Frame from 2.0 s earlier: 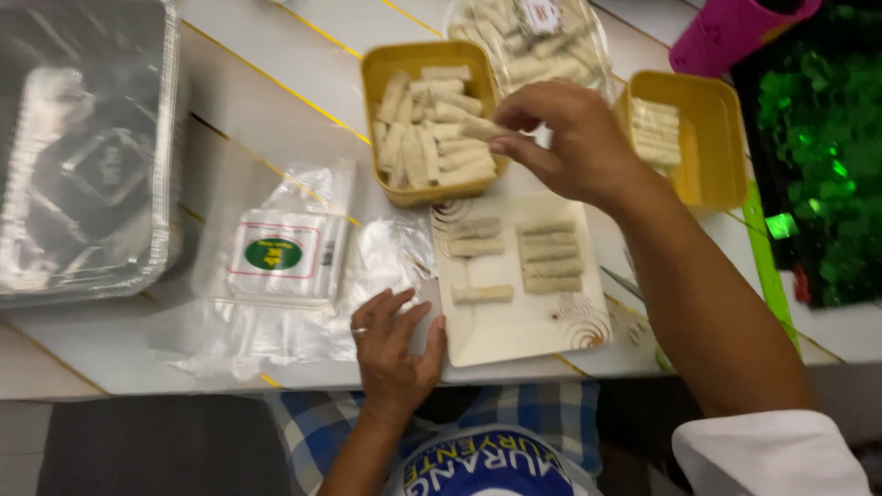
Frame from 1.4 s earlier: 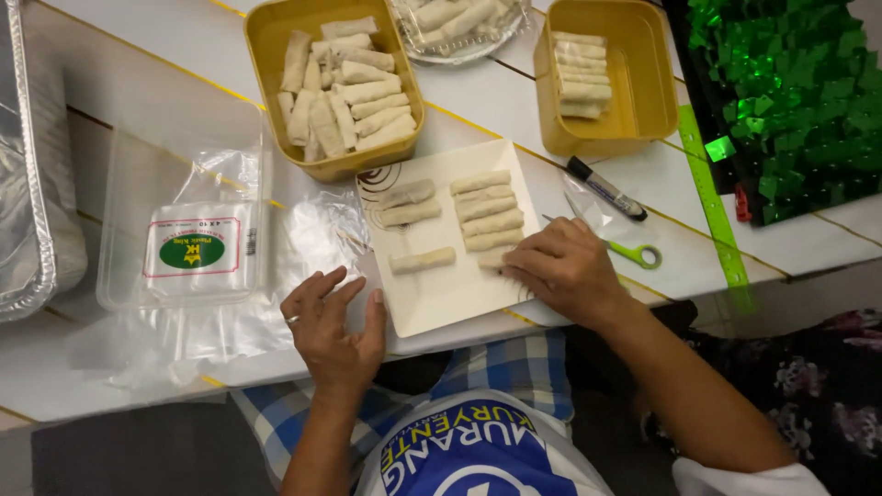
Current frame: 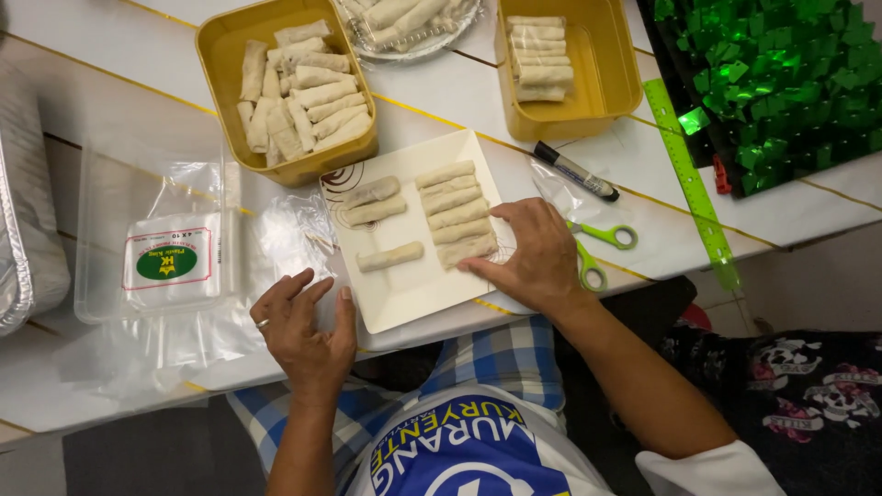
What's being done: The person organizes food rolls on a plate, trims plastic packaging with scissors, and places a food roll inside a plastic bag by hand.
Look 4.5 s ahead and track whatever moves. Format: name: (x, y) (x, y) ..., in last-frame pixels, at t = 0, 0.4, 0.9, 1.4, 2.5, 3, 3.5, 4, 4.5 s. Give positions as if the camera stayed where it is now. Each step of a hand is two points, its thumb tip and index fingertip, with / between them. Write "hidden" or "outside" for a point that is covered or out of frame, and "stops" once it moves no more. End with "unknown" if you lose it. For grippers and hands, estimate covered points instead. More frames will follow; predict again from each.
left hand: (343, 288)/(332, 283) (344, 287)/(332, 282) (344, 288)/(331, 283) (342, 289)/(331, 284) (417, 292)/(410, 283) (453, 275)/(447, 261) (460, 276)/(453, 255) (475, 269)/(462, 251) (471, 268)/(468, 247)
right hand: (460, 263)/(492, 211) (462, 261)/(498, 209) (470, 271)/(504, 211) (470, 268)/(505, 214) (486, 267)/(507, 246) (491, 267)/(502, 250) (497, 275)/(505, 259) (594, 270)/(604, 252) (599, 270)/(612, 239)

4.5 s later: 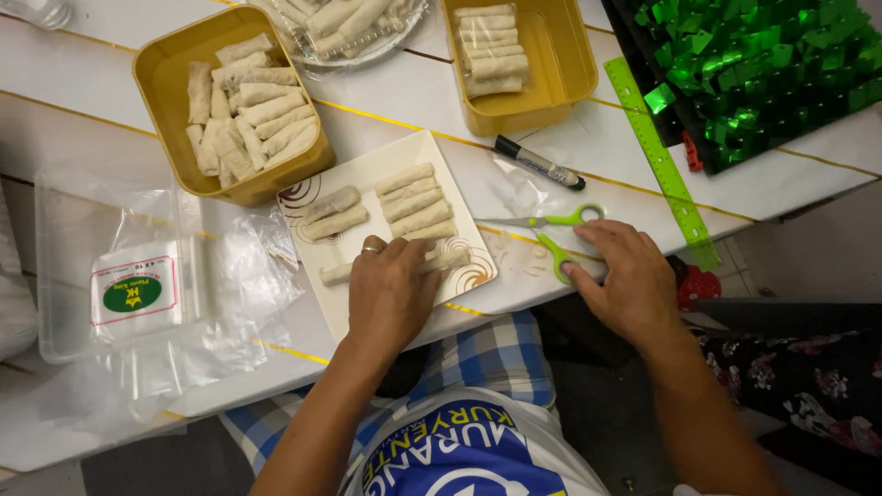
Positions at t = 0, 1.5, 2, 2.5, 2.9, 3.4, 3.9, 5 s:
pale spring roll: (442, 259) (453, 248) (474, 255) (478, 258) (479, 259) (479, 258) (477, 256) (436, 246)
green-handled scissors: (539, 225) (615, 245) (544, 294) (534, 300) (532, 298) (532, 298) (533, 291) (544, 212)
left hand: (435, 273)/(429, 251) (466, 251)/(466, 239) (497, 258)/(502, 244) (501, 258)/(505, 245) (502, 262)/(504, 247) (507, 260)/(509, 249) (503, 259)/(506, 248) (434, 266)/(442, 249)
right hand: (566, 263)/(576, 230) (595, 294)/(605, 252) (553, 361)/(542, 305) (545, 367)/(533, 318) (545, 364)/(531, 323) (542, 359)/(529, 320) (538, 347)/(532, 315) (575, 245)/(584, 236)

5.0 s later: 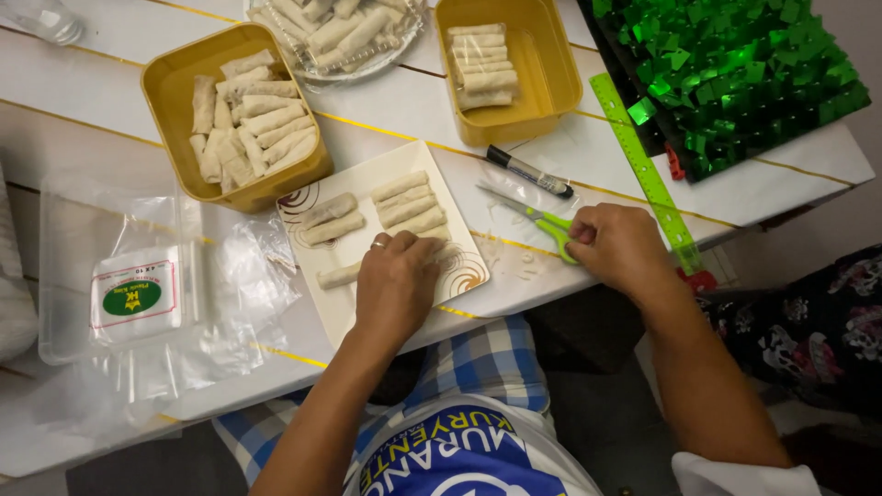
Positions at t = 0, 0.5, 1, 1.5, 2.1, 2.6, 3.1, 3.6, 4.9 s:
left hand: (432, 266)/(439, 250) (405, 277)/(405, 243) (389, 292)/(379, 276) (394, 287)/(390, 272) (348, 301)/(340, 293) (344, 296)/(332, 286) (350, 291)/(339, 281) stops
right hand: (568, 246)/(576, 237) (555, 241)/(559, 227) (466, 262)/(467, 236) (458, 269)/(455, 249) (456, 264)/(455, 227) (439, 254)/(446, 215) (436, 252)/(442, 219) (437, 256)/(453, 207) (405, 244)/(424, 184)

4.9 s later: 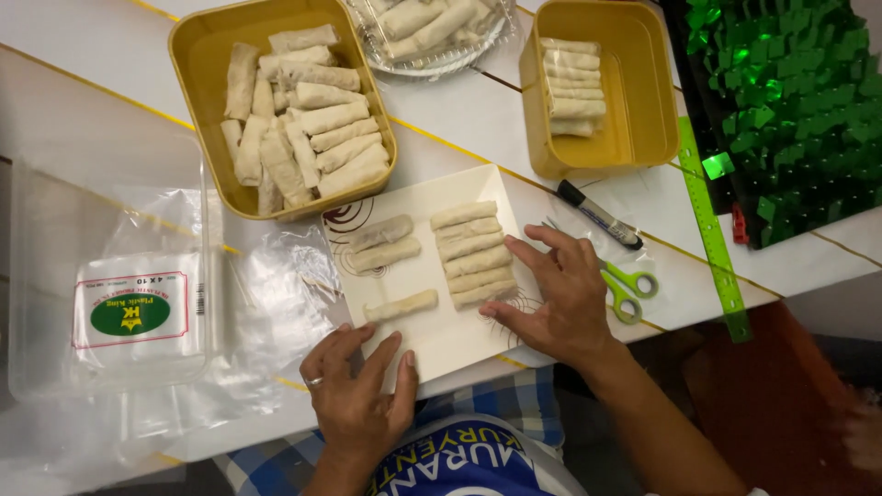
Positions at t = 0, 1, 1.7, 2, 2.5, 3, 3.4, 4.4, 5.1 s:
clear plastic bag: hidden hidden hidden (174, 424) (174, 424) (182, 429) (185, 426) (195, 417) (155, 459)
left hand: (407, 351)/(397, 338) (407, 357)/(398, 345) (376, 424)/(363, 416) (252, 419)/(223, 412) (254, 404)/(232, 399) (224, 406)/(221, 400) (212, 404)/(208, 397) (229, 401)/(222, 399) (209, 426)/(203, 427)
right hand: (480, 309)/(510, 242) (503, 325)/(541, 266) (504, 333)/(540, 281) (506, 338)/(541, 291) (522, 354)/(563, 300) (541, 345)/(569, 309) (544, 341)/(561, 320) (543, 351)/(564, 328) outside/(326, 472)

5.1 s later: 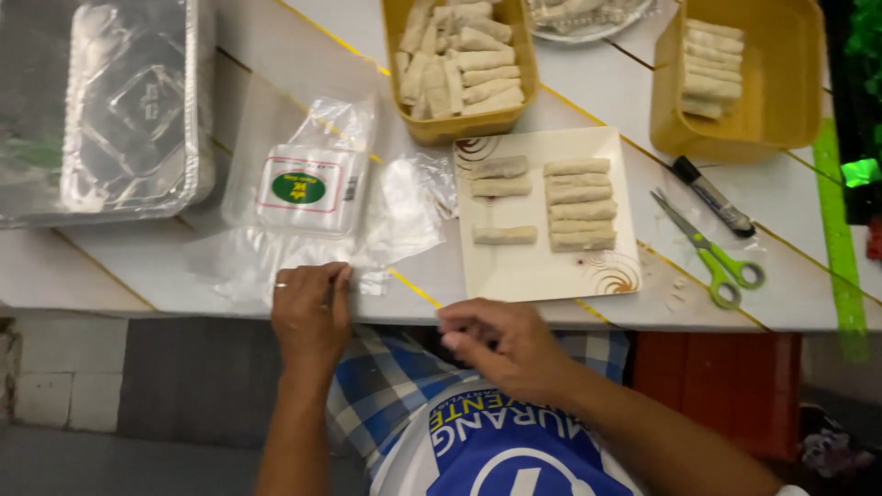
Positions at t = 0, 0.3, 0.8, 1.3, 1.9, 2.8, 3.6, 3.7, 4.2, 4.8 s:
clear plastic bag: (317, 271) (312, 285) (321, 316) (328, 332) (349, 337) (340, 374) (366, 364) (371, 360) (406, 339) (422, 331)
left hand: (349, 269)/(345, 270) (344, 284)/(341, 286) (367, 333)/(366, 331) (374, 346)/(366, 336) (308, 329)/(309, 334) (267, 297)/(263, 268) (370, 329)/(388, 294) (377, 324)/(388, 299) (433, 319)/(408, 299) (415, 299)/(409, 300)
right hand: (449, 337)/(439, 316) (393, 346)/(381, 306) (389, 337)/(391, 286) (391, 321)/(410, 264) (390, 364)/(407, 291) (420, 408)/(408, 373) (406, 326)/(411, 336) (406, 322)/(425, 336) (405, 313)/(430, 319) (440, 304)/(452, 267)

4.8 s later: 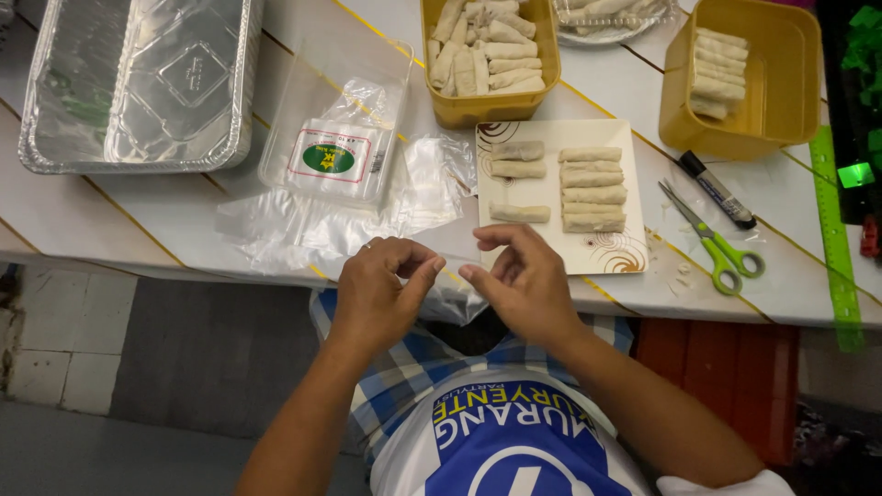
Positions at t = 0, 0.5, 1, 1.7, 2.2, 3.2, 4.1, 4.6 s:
clear plastic bag: (448, 287) (454, 315) (442, 306) (442, 330) (393, 318) (396, 288) (421, 280) (422, 273)
left hand: (440, 262)/(434, 264) (464, 275)/(455, 278) (464, 281)/(460, 268) (449, 345)/(454, 289) (335, 299)/(337, 254) (397, 288)/(405, 233) (428, 275)/(425, 270) (417, 274)/(409, 273)
right hand: (463, 269)/(476, 235) (442, 330)/(453, 322) (453, 317)/(416, 291) (468, 329)/(436, 320) (474, 332)/(447, 296) (476, 328)/(457, 274) (511, 325)/(501, 270) (511, 332)/(489, 300)

